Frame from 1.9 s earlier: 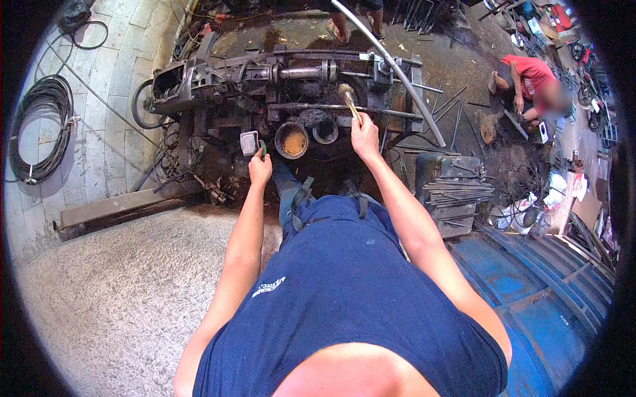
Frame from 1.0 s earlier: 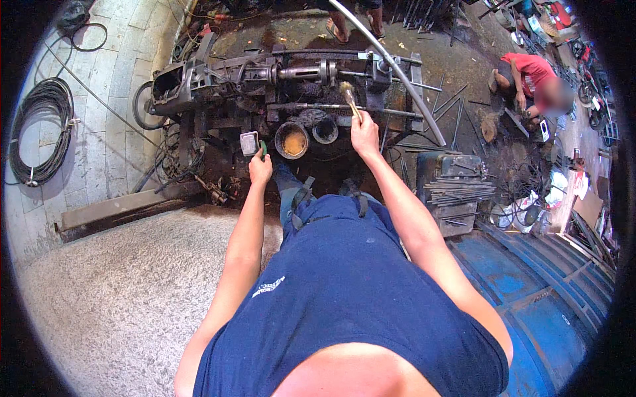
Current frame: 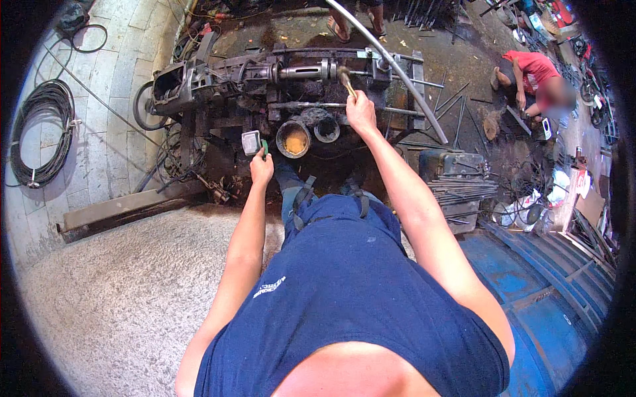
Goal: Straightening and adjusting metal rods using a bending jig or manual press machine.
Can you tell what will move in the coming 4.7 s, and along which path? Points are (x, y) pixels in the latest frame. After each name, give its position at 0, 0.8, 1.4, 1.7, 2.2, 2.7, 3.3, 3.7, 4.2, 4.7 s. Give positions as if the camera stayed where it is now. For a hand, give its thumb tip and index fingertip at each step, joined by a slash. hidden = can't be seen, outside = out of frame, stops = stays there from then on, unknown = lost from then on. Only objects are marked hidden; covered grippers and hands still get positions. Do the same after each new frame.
wooden-handled brush: (348, 85) (360, 118) stops
right hand: (352, 95)/(355, 94) (365, 132)/(366, 129) (362, 133)/(364, 131) stops

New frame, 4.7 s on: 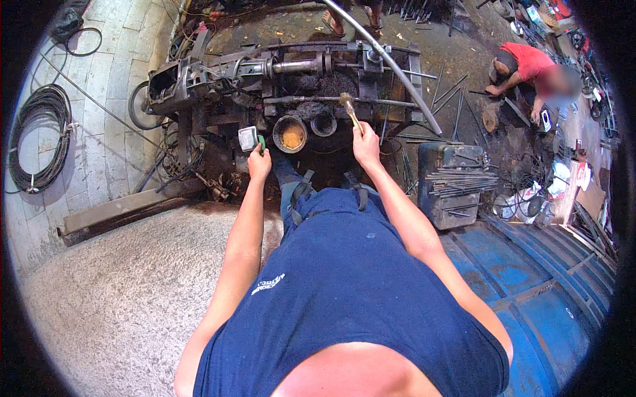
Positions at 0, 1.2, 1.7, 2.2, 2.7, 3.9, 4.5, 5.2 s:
wooden-handled brush: (352, 111) (352, 111) (350, 107) (343, 70) (350, 112) (366, 120) (398, 121) (398, 110)
right hand: (357, 126)/(358, 124) (356, 126)/(358, 124) (356, 122)/(358, 120) (347, 85)/(350, 83) (356, 123)/(357, 123) (371, 134)/(372, 132) (399, 132)/(397, 129) (398, 123)/(404, 123)

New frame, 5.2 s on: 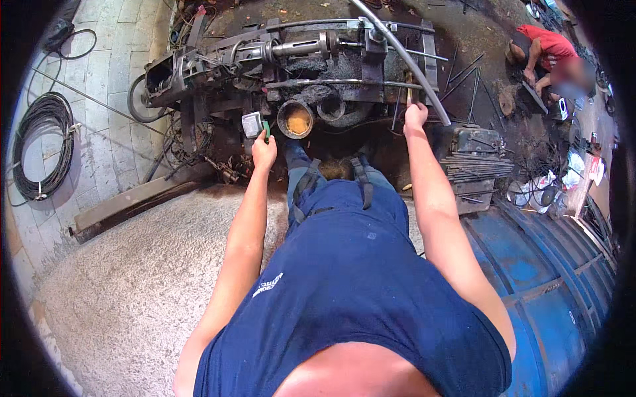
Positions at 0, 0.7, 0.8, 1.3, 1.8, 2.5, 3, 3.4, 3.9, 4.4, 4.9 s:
right hand: (409, 104)/(417, 103) (378, 11)/(379, 5) (381, 8)/(382, 1) (373, 12)/(378, 6) (365, 14)/(372, 8) (363, 14)/(371, 9) (367, 13)/(375, 9) stops

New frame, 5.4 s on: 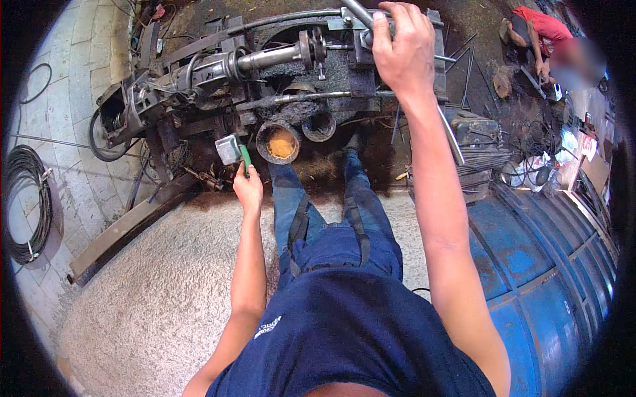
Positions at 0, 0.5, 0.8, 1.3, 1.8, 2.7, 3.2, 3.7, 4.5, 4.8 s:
green switch lever: (245, 157) (245, 157) (245, 156) (259, 154) stops
thin metal rod: (396, 125) (396, 125) (396, 125) (396, 125) (395, 111) (250, 111) (106, 143) (120, 132) (111, 115) (117, 110)
left hand: (250, 165)/(243, 161) (250, 165)/(244, 164) (251, 166)/(245, 164) (278, 163)/(270, 171) (265, 190)/(256, 181) (167, 146)/(162, 134) (97, 119)/(94, 123) (103, 126)/(110, 126) (101, 116)/(106, 116) (99, 120)/(105, 122)
right hand: (384, 12)/(389, 5) (381, 12)/(386, 3) (385, 14)/(391, 5) (396, 31)/(398, 16) (383, 118)/(394, 120) (293, 157)/(298, 164) (132, 152)/(134, 165) (144, 140)/(140, 151) (106, 104)/(116, 87) (112, 99)/(125, 83)

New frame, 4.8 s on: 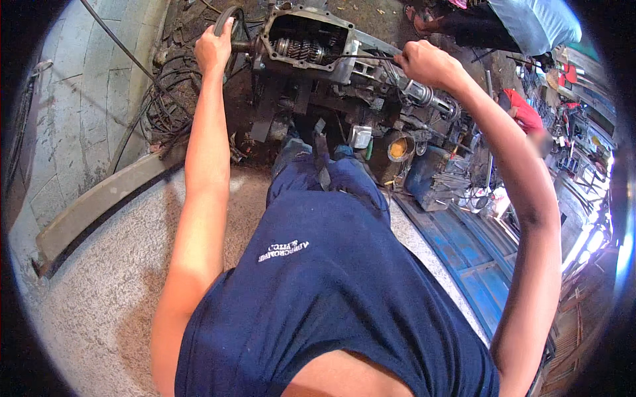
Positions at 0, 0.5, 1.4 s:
left hand: (234, 21)/(216, 28) (224, 53)/(215, 56) (229, 19)/(219, 27)
right hand: (400, 60)/(412, 61) (390, 60)/(410, 63) (398, 70)/(410, 75)

